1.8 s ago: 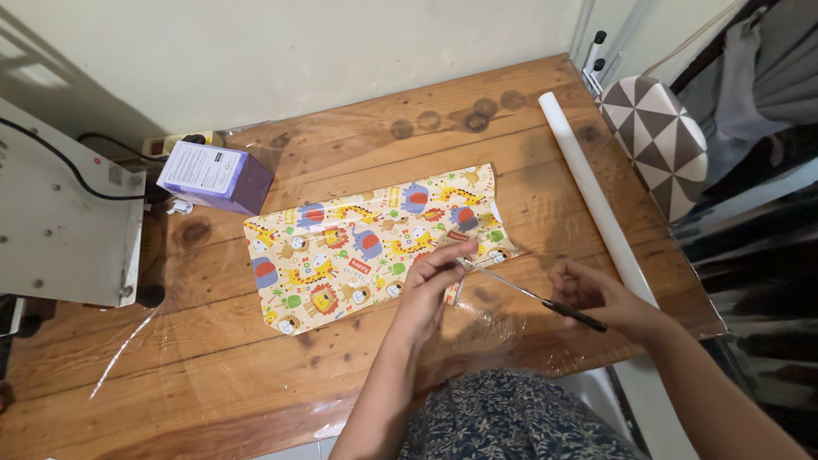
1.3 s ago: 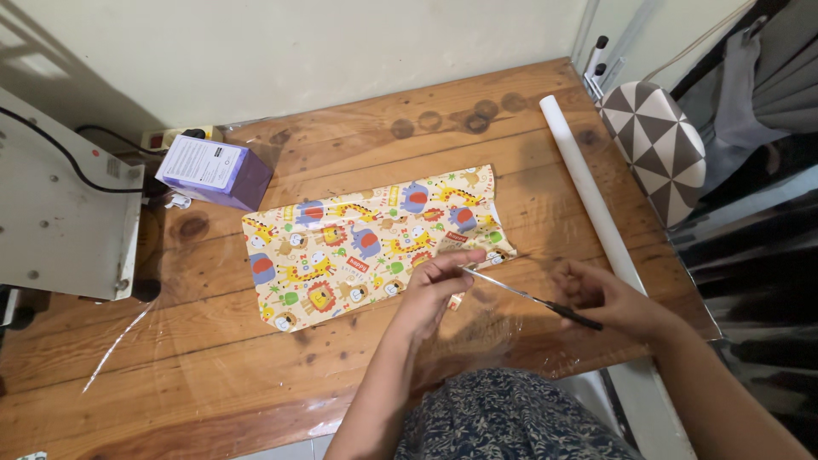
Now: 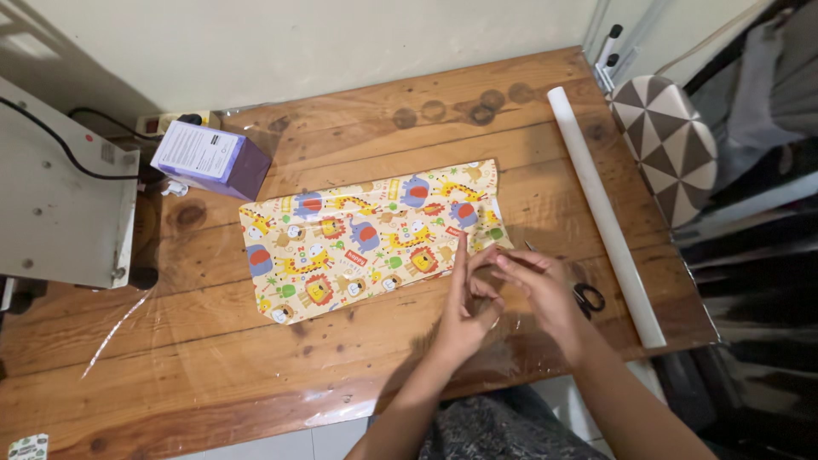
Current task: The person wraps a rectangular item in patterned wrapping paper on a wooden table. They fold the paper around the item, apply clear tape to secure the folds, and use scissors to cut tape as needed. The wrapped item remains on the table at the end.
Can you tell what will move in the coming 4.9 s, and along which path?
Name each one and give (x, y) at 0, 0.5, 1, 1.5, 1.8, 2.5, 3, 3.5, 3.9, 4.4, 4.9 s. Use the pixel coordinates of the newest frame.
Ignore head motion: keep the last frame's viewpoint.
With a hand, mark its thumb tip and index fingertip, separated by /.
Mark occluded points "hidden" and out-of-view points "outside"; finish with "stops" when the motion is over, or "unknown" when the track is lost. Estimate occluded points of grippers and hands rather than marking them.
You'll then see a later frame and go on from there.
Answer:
animal-print wrapping paper: (371, 239) (371, 239) (371, 239) (371, 239) (371, 239) (355, 252) (358, 260) (367, 315) (372, 312) (381, 297) (379, 293)
small roll of clear tape: hidden hidden hidden hidden (466, 328) (542, 284) (538, 304) stops
left hand: (500, 305)/(459, 235) (468, 309)/(462, 258) (470, 323)/(485, 289) (461, 327)/(440, 306) (459, 316)/(405, 282) (385, 321)/(372, 283) (365, 314)/(365, 297) (384, 386)/(394, 370) (409, 367)/(412, 348) (402, 360)/(404, 351) (408, 352)/(409, 341)
right hand: (504, 260)/(494, 252) (486, 272)/(480, 264) (507, 287)/(502, 280) (501, 307)/(494, 300) (472, 334)/(492, 286) (546, 282)/(564, 247) (440, 313)/(433, 285) (446, 357)/(436, 345) (446, 373)/(447, 350) (457, 353)/(445, 339) (457, 348)/(461, 322)

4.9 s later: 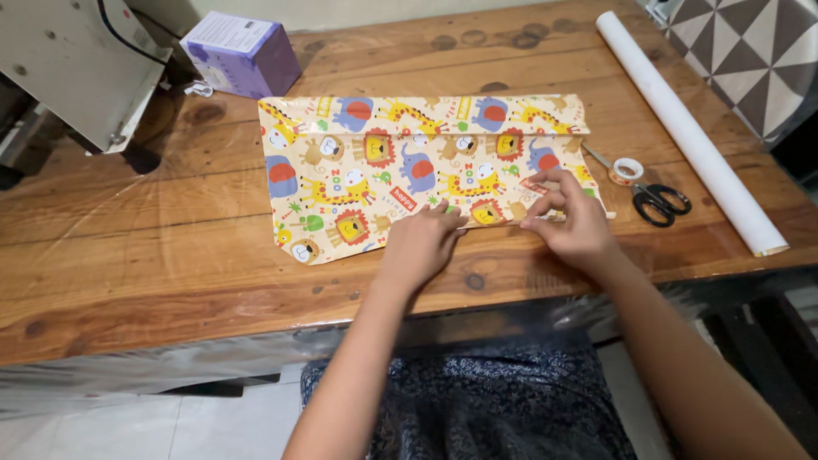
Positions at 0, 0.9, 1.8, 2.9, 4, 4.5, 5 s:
animal-print wrapping paper: (427, 174) (432, 163) (405, 185) (412, 179) stops
left hand: (461, 230)/(462, 221) (427, 230)/(431, 211) (463, 237)/(478, 221) (485, 217)/(501, 186) (481, 212)/(492, 181) (481, 213)/(496, 178) (480, 216)/(499, 181)
right hand: (526, 220)/(535, 179) (543, 190)/(538, 172) (561, 211)/(555, 196) (519, 214)/(540, 197) (529, 204)/(544, 195) (514, 200)/(534, 194) (513, 203)/(532, 195)

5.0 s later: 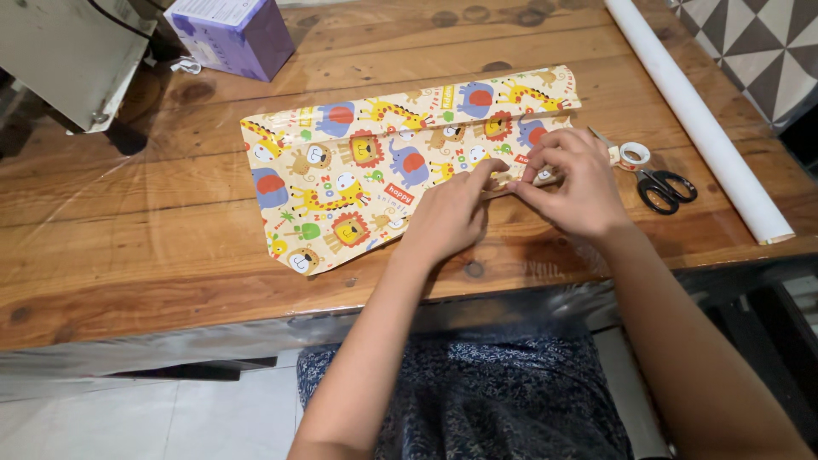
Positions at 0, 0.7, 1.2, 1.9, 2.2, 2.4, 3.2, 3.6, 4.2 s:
left hand: (479, 202)/(499, 165) (503, 194)/(494, 192) (498, 192)/(493, 191) (499, 196)/(490, 196) (498, 194)/(492, 194) (496, 189)/(489, 186) (491, 188)/(485, 185) (490, 193)/(490, 179) (498, 199)/(488, 195)
right hand: (513, 188)/(533, 180) (511, 189)/(528, 182) (520, 186)/(531, 181) (528, 187)/(536, 183) (527, 184)/(535, 182) (524, 178)/(533, 174) (506, 184)/(514, 178) (510, 186)/(521, 182) (515, 191)/(525, 188)

